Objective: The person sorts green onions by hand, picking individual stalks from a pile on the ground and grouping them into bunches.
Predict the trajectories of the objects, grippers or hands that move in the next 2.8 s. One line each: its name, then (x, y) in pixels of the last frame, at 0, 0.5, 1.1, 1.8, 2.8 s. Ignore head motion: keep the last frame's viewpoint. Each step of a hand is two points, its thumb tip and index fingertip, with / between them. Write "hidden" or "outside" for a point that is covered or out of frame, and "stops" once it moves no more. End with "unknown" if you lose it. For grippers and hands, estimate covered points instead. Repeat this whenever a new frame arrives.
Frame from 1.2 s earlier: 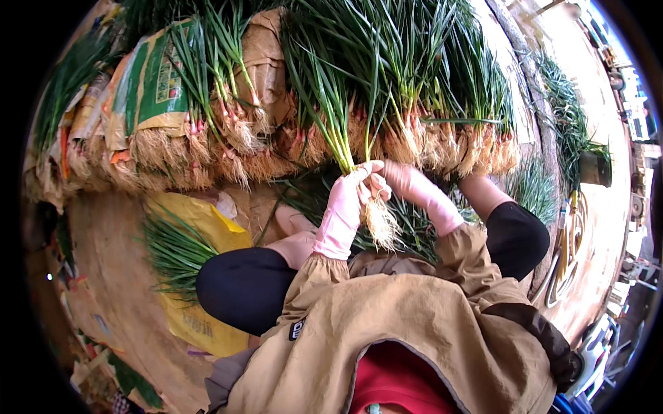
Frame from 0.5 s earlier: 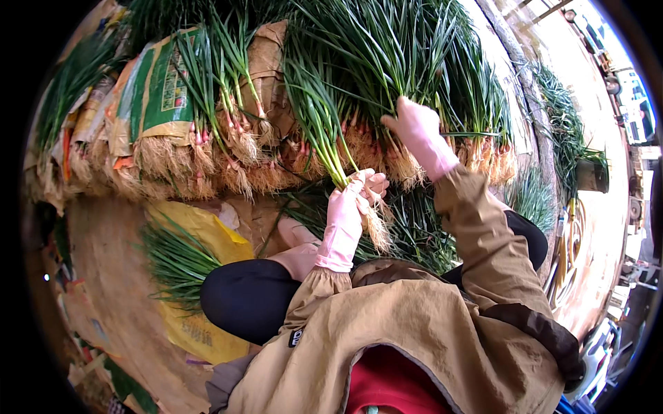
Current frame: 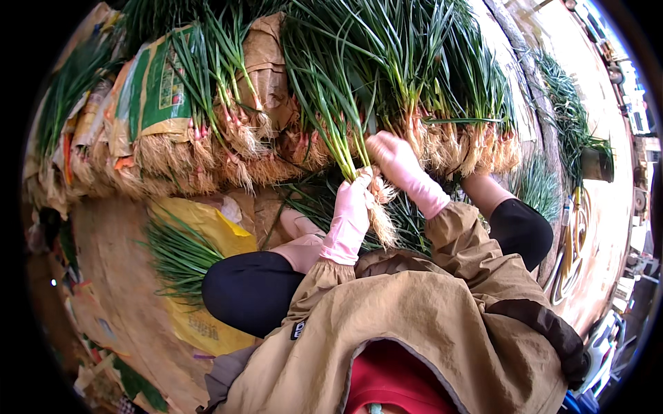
bunch of green onions: (340, 153) (350, 147) (351, 136) (361, 143) (357, 150)
single green onion stalk: hidden hidden (401, 104) (482, 118) (398, 123)
left hand: (366, 170)/(377, 172) (369, 164)/(381, 165) (355, 165)/(368, 171) (394, 169)/(401, 164) (381, 169)/(387, 168)
right hand: (373, 145)/(377, 151) (376, 123)/(375, 133) (380, 156)/(387, 165) (476, 145)/(472, 136) (385, 162)/(384, 163)

